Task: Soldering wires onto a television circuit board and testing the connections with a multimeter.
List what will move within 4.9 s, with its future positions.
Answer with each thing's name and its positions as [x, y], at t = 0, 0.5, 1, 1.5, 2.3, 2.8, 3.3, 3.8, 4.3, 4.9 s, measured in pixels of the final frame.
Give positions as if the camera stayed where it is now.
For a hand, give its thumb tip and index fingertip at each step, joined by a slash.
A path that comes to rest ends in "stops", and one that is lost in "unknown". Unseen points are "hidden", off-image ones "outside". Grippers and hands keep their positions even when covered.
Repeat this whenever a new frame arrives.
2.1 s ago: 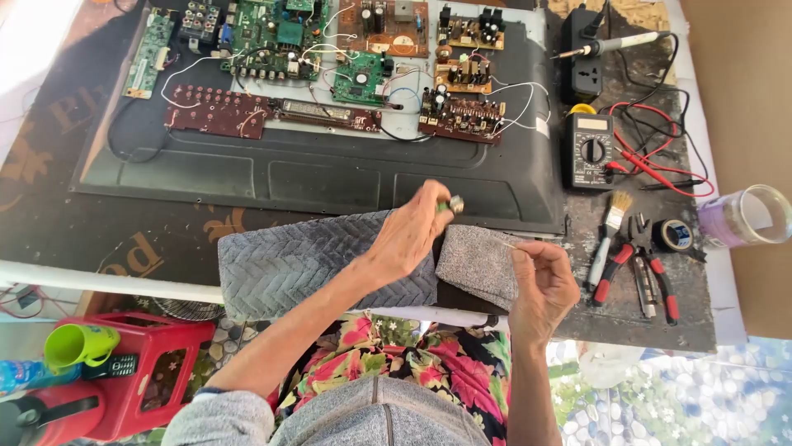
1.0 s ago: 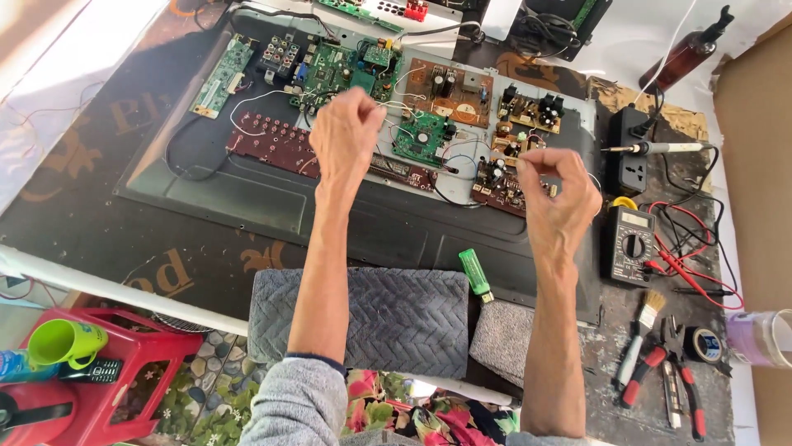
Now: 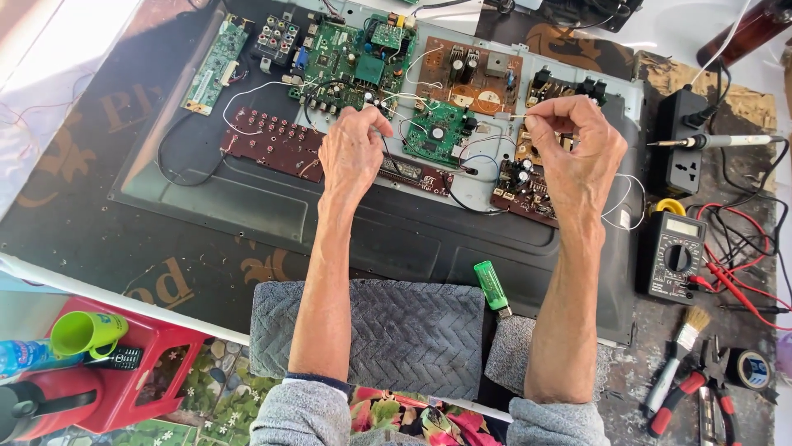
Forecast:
thin metal pick tool: [512, 116] [500, 118] [534, 115] [510, 118] [471, 132] [455, 143] hidden hidden hidden hidden
thin white wire: [403, 119] [419, 122] [421, 127] [416, 123] [409, 119] stops
left hand: [372, 135]/[388, 139] [443, 186]/[439, 170] [408, 112]/[414, 120] [405, 125]/[405, 118] [417, 141]/[418, 142] [406, 145]/[401, 151] [409, 149]/[406, 155] stops
right hand: [530, 114]/[532, 116] [515, 117]/[517, 117] [553, 114]/[553, 116] [523, 117]/[526, 117] [482, 127]/[482, 126] [459, 142]/[461, 138] [457, 146]/[459, 144] stops

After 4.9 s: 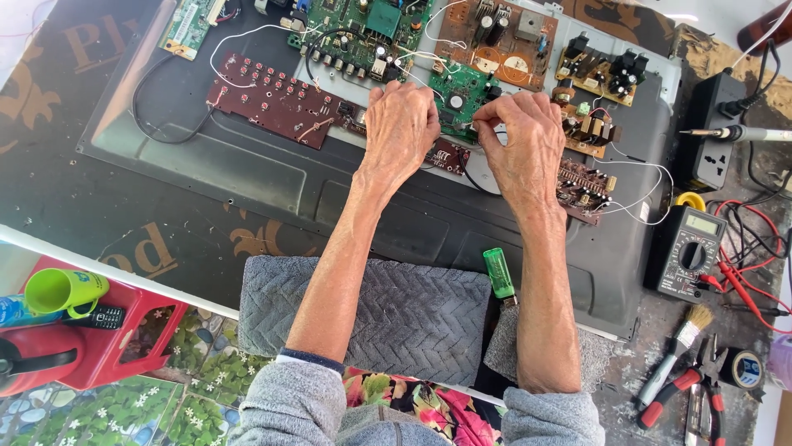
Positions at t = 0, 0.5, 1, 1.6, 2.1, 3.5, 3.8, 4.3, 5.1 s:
left hand: [419, 119]/[423, 128] [429, 121]/[430, 128] [431, 125]/[431, 128] [429, 124]/[431, 127] [433, 127]/[430, 126] [434, 110]/[434, 125] [432, 118]/[434, 126] [429, 124]/[432, 128] [427, 127]/[432, 128]
right hand: [480, 122]/[479, 119] [472, 119]/[474, 120] [472, 116]/[477, 118] [477, 114]/[483, 122] [482, 118]/[485, 122] [468, 110]/[478, 121] [472, 115]/[476, 123] [474, 117]/[479, 124] [474, 109]/[484, 120]

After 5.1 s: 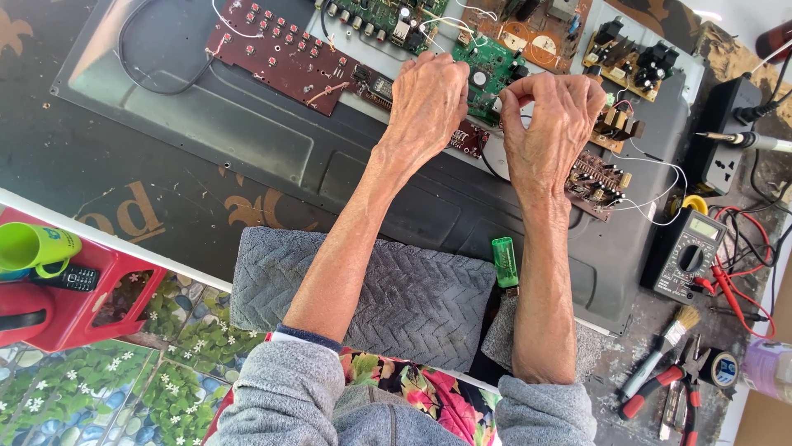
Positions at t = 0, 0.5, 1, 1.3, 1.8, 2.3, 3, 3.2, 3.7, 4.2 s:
thin metal pick tool: hidden hidden hidden hidden hidden [540, 91] [578, 66] [567, 65] [542, 73] [536, 76]
left hand: [447, 103]/[453, 105] [448, 100]/[453, 107] [450, 98]/[452, 104] [448, 98]/[451, 104] [447, 93]/[452, 103] [446, 90]/[451, 101] [457, 90]/[454, 102] [458, 86]/[454, 95] [449, 82]/[452, 94] [450, 83]/[453, 96]
right hand: [506, 88]/[515, 102] [518, 82]/[523, 104] [515, 93]/[514, 101] [514, 91]/[514, 91] [527, 73]/[528, 98] [563, 66]/[541, 116] [607, 65]/[570, 89] [591, 68]/[561, 88] [552, 81]/[553, 80] [550, 79]/[555, 76]

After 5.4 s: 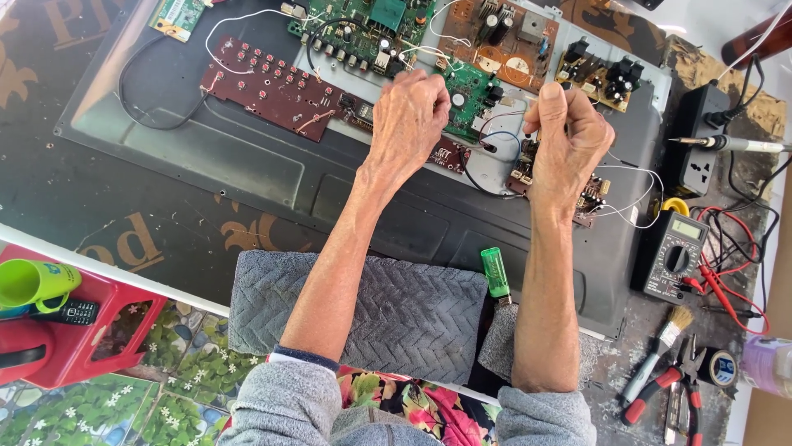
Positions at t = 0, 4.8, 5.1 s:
red-handled pliers: [681, 378] [756, 395] [741, 412]
thin white wire: [412, 68] hidden [442, 84]
right hand: [552, 83]/[529, 123] [734, 395]/[741, 397] [716, 337]/[717, 337]

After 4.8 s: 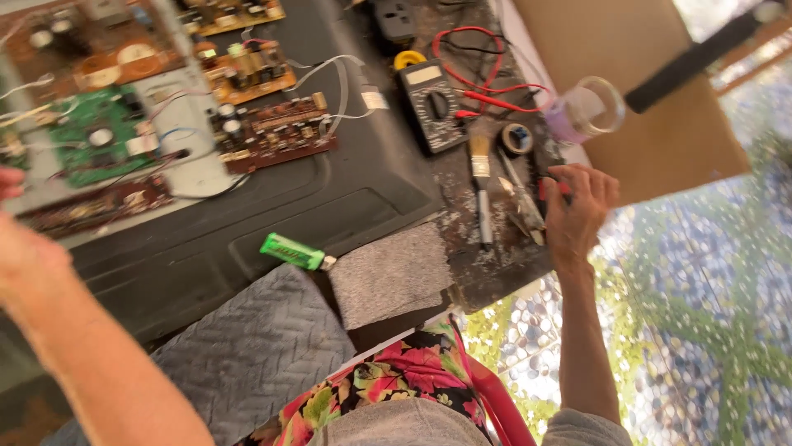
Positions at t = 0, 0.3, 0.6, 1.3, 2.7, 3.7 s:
red-handled pliers: [548, 171] [517, 212] stops
thin white wire: hidden [46, 150] [20, 154] [22, 165] [2, 165] outside
right hand: [549, 176]/[553, 173] [488, 155]/[485, 157] [320, 85]/[315, 85] [142, 100]/[137, 100] [183, 83]/[182, 85] [134, 142]/[135, 140]

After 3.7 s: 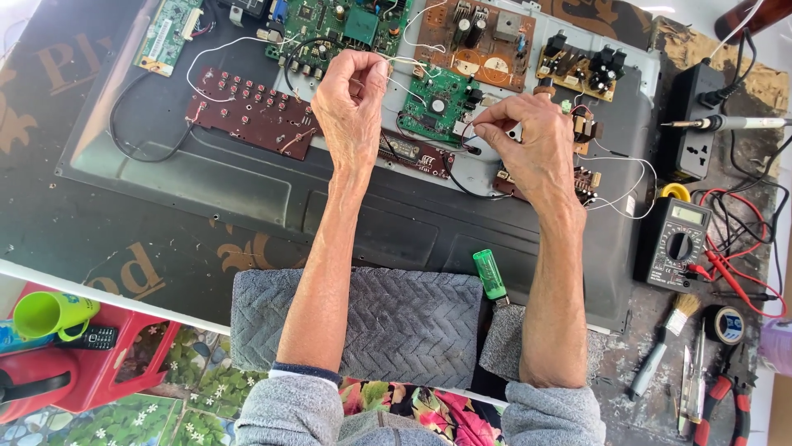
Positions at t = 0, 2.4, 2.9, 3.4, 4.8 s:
green lighter: [490, 276] [490, 276] [490, 276] [490, 276] [665, 364]
right hand: [476, 128]/[481, 128] [658, 354]/[657, 361] [647, 373]/[659, 368] [632, 356]/[636, 355] [644, 342]/[656, 337]

